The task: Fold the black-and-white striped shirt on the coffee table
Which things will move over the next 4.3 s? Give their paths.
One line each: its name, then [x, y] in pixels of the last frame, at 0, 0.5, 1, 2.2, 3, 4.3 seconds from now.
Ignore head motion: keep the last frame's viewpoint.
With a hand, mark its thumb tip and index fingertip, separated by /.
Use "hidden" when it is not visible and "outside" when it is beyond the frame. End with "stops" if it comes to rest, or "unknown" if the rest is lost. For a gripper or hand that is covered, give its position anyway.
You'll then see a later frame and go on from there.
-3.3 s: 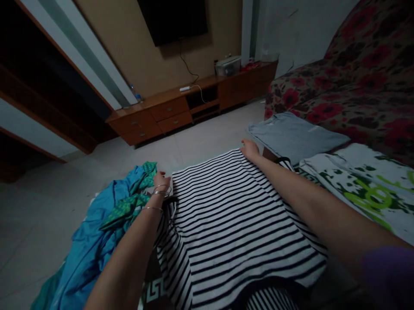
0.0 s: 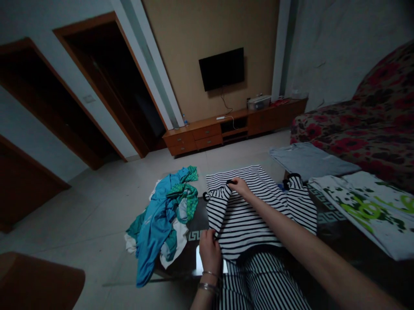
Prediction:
black-and-white striped shirt: [249, 215] [248, 217] [249, 219] [240, 218] [242, 219] [239, 222]
left hand: [212, 243]/[216, 234] [214, 252]/[220, 247] [207, 211]/[212, 208] [217, 226]/[214, 214] [308, 270]/[307, 244] [321, 277]/[317, 251]
right hand: [229, 186]/[229, 186] [211, 198]/[210, 194] [216, 189]/[219, 190] [289, 181]/[286, 181] [324, 176]/[326, 179] [278, 197]/[271, 197]

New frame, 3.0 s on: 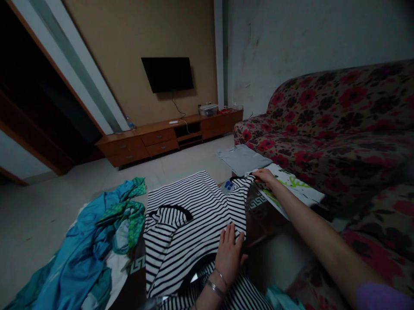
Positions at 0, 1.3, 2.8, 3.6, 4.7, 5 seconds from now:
black-and-white striped shirt: [194, 228] [193, 232] [192, 225] [200, 214] [187, 225] [187, 226]
left hand: [247, 256]/[244, 233] [254, 258]/[250, 237] [217, 197]/[217, 192] [217, 178]/[219, 181] [190, 178]/[191, 180] [193, 178]/[192, 177]
right hand: [252, 173]/[253, 176] [224, 197]/[220, 198] [231, 218]/[228, 207] [238, 225]/[240, 227] [218, 245]/[207, 245] [219, 246]/[208, 245]

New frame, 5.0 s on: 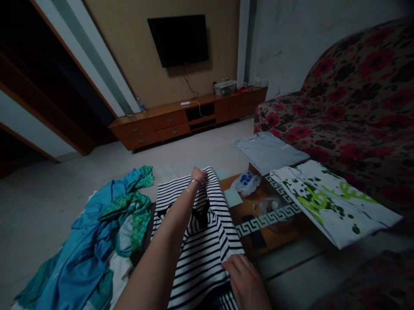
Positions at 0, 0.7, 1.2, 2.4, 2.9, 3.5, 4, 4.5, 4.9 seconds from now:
black-and-white striped shirt: [196, 234] [193, 237] [195, 237] [193, 244] [190, 240] [200, 239] [205, 229] [206, 228] [203, 231]
right hand: [237, 273]/[223, 271] [227, 275]/[216, 275] outside/[222, 300] [157, 226]/[153, 224] [146, 205]/[150, 201] [167, 184]/[166, 179] [191, 183]/[193, 180] [192, 184]/[191, 179] [209, 231]/[202, 225]

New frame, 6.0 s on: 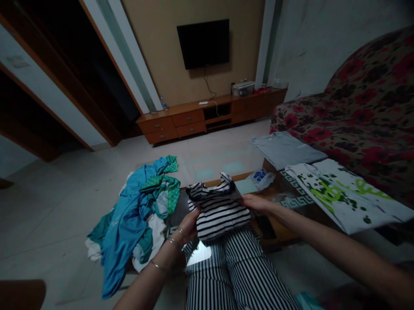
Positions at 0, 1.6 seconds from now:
black-and-white striped shirt: [217, 209] [220, 222]
left hand: [200, 207]/[206, 210] [199, 221]/[186, 205]
right hand: [237, 203]/[235, 209] [232, 211]/[228, 198]

